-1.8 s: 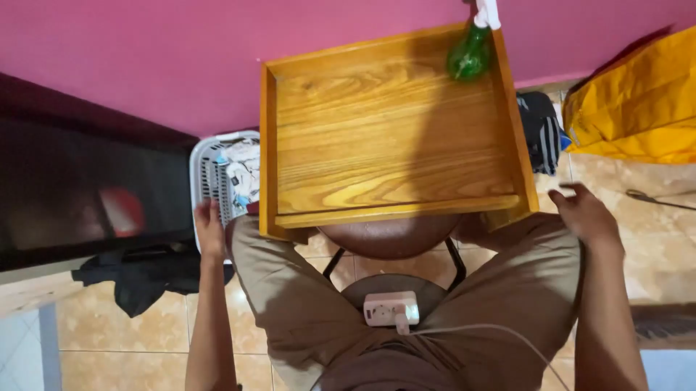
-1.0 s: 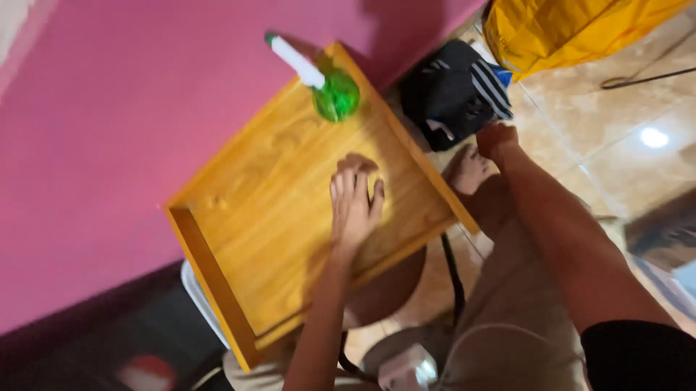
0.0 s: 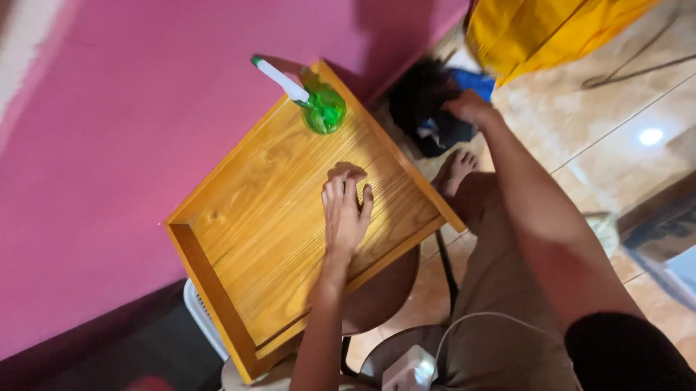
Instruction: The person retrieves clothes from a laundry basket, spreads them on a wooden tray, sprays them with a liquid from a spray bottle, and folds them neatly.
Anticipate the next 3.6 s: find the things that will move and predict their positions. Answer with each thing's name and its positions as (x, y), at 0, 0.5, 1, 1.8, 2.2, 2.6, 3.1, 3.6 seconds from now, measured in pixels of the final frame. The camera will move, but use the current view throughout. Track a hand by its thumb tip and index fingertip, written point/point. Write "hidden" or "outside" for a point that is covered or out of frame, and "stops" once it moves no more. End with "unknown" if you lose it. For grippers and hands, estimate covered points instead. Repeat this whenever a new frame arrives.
black and grey striped shirt: (433, 106) outside outside outside outside outside outside outside
left hand: (369, 188)/(365, 179) (420, 343)/(331, 245) outside outside outside outside outside outside
right hand: (437, 110)/(450, 107) (473, 269)/(416, 231) outside outside outside outside/(317, 368) (336, 376)/(326, 345) outside

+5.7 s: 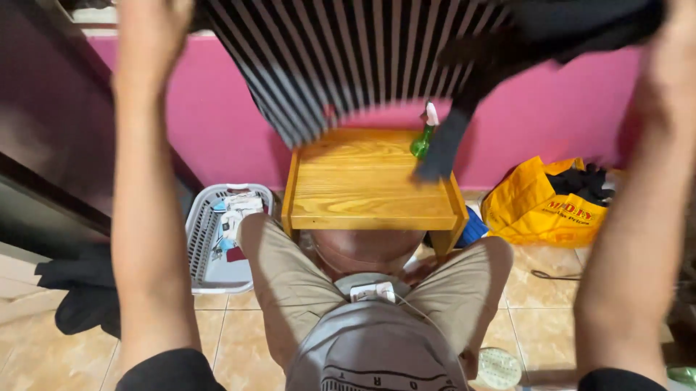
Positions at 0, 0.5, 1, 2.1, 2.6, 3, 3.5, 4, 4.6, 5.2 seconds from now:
black and grey striped shirt: (375, 54) (396, 188) (396, 205) (377, 226) (375, 230) (374, 236) (373, 231) (383, 233) (379, 244) (378, 240)
green spray bottle: (424, 139) (424, 139) (424, 139) (424, 139) (424, 139) (424, 139) (448, 134) (504, 148) (462, 210) (462, 203)
left hand: (193, 46)/(207, 14) (266, 229)/(269, 208) (271, 197)/(270, 186) (254, 299)/(263, 281) (246, 251)/(244, 241) (301, 144)/(293, 138) (299, 155)/(296, 149) (318, 154)/(319, 134) (447, 153)/(435, 158) (432, 169)/(429, 155)
right hand: (662, 0)/outside (517, 233)/(531, 241) (496, 208)/(493, 204) (509, 270)/(506, 256) (502, 240)/(513, 229) (431, 142)/(452, 133) (448, 134)/(457, 143) (507, 148)/(519, 139) (454, 210)/(453, 205) (452, 205)/(465, 181)

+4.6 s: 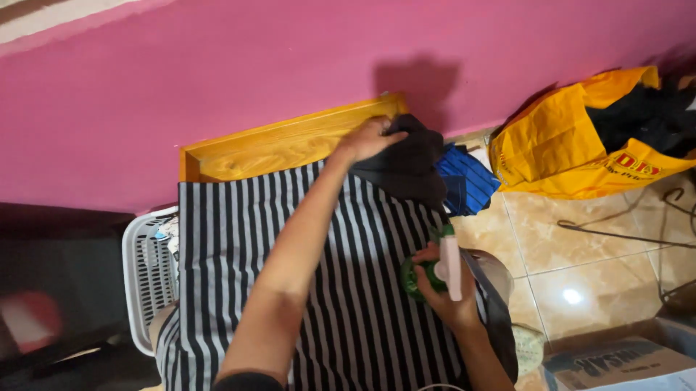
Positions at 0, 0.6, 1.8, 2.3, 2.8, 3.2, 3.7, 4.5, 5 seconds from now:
black and grey striped shirt: (337, 277) (335, 274) (304, 293) (298, 304) (298, 310) (303, 302) (305, 298) (307, 302) (309, 295)
green spray bottle: (430, 274) (425, 284) (386, 223) (304, 236) (235, 286) (261, 300) (407, 266) (268, 363) (338, 311)
left hand: (407, 134)/(392, 137) (387, 164)/(382, 136) (171, 313)/(184, 298) (169, 314)/(181, 297) (165, 317)/(180, 300) (165, 318)/(179, 301) (170, 317)/(181, 300) stops
right hand: (419, 268)/(417, 260) (412, 274)/(427, 237) (375, 191)/(375, 185) (291, 215)/(288, 205) (215, 267)/(208, 254) (240, 281)/(228, 257) (397, 235)/(394, 227) (253, 340)/(231, 291) (325, 284)/(321, 263)

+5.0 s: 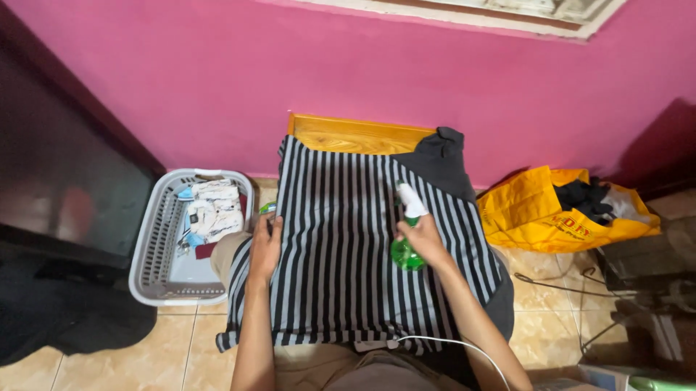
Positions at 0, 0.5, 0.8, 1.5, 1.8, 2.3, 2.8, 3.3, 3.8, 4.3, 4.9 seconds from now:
black and grey striped shirt: (364, 244) (386, 253) (378, 245) (370, 246) (377, 245) (376, 243) (380, 248) (379, 253) (383, 247) (383, 248) (389, 257)
green spray bottle: (409, 241) (510, 260) (523, 285) (388, 252) (344, 300) (386, 308) (496, 307) (535, 356) (425, 329) (389, 374) outside
left hand: (278, 214)/(275, 213) (267, 245)/(240, 222) (251, 299)/(215, 287) (240, 308)/(229, 292) (238, 314)/(209, 300) (237, 313)/(230, 299) (242, 307)/(238, 294) (239, 314)/(234, 301) (275, 334)/(267, 316) (275, 342)/(279, 333) (261, 341)/(262, 330)
right hand: (399, 223)/(397, 210) (493, 239)/(490, 236) (505, 267)/(502, 250) (370, 232)/(363, 195) (319, 296)/(295, 273) (359, 301)/(335, 264) (471, 292)/(466, 264) (505, 331)/(497, 306) (391, 313)/(377, 272) (343, 367)/(315, 334) (506, 355)/(488, 331)

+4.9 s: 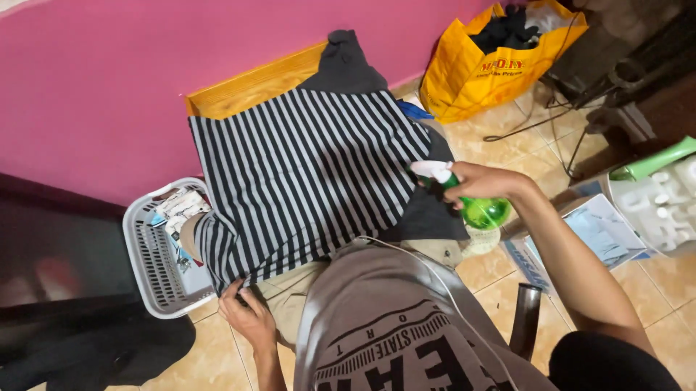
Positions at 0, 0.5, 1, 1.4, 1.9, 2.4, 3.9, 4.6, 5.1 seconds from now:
black and grey striped shirt: (321, 174) (317, 174) (311, 172) (301, 168) (295, 183) (300, 176) (315, 177) (310, 157) (302, 141)
green spray bottle: (473, 203) (524, 243) (471, 180) (388, 119) (242, 94) (202, 100) stops
left hand: (240, 291)/(240, 283) (238, 293)/(240, 285) (238, 288)/(240, 279) (242, 290)/(248, 281) (253, 302)/(258, 292) (265, 303)/(267, 294) (239, 307)/(237, 301) (171, 261)/(180, 257) (201, 203)/(200, 198)
right hand: (447, 200)/(427, 190) (497, 233)/(486, 231) (448, 172)/(437, 154) (373, 109)/(359, 97) (237, 91)/(249, 88) (216, 97)/(204, 75) (466, 203)/(466, 201) (482, 141)/(473, 154) (413, 99)/(412, 105)

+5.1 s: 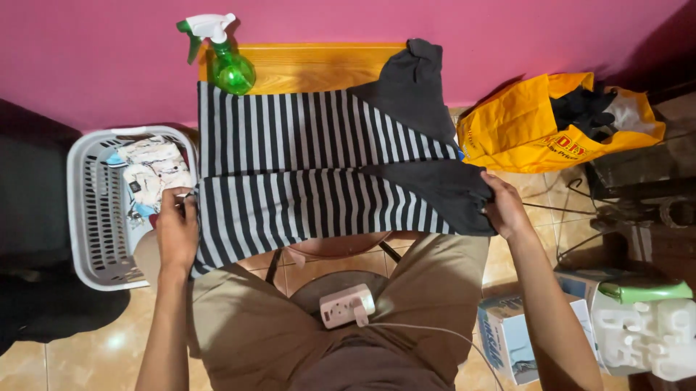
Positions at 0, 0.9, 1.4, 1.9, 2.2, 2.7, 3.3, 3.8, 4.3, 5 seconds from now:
black and grey striped shirt: (337, 168) (332, 182) (330, 176) (331, 170) (324, 159) (335, 199) (347, 212) (330, 200) (321, 201) (318, 202)
green spray bottle: (228, 65) (228, 65) (228, 65) (228, 65) (228, 65) (228, 65) (228, 65) (228, 65) (228, 65) (272, 105)
left hand: (188, 200)/(188, 193) (122, 273)/(116, 273) (162, 199)/(171, 190) (187, 101)/(192, 96) (158, 87)/(162, 85) (160, 225)/(160, 223) (186, 228)/(191, 220) (196, 208)/(202, 207) (190, 208)/(189, 190) (204, 195)/(207, 195)
right hand: (480, 170)/(474, 172) (538, 221)/(532, 219) (489, 162)/(494, 155) (427, 70)/(433, 60) (452, 52)/(457, 53) (516, 186)/(514, 186) (513, 156)/(509, 150) (446, 152)/(455, 160) (365, 110)/(380, 82) (274, 96)/(278, 92)

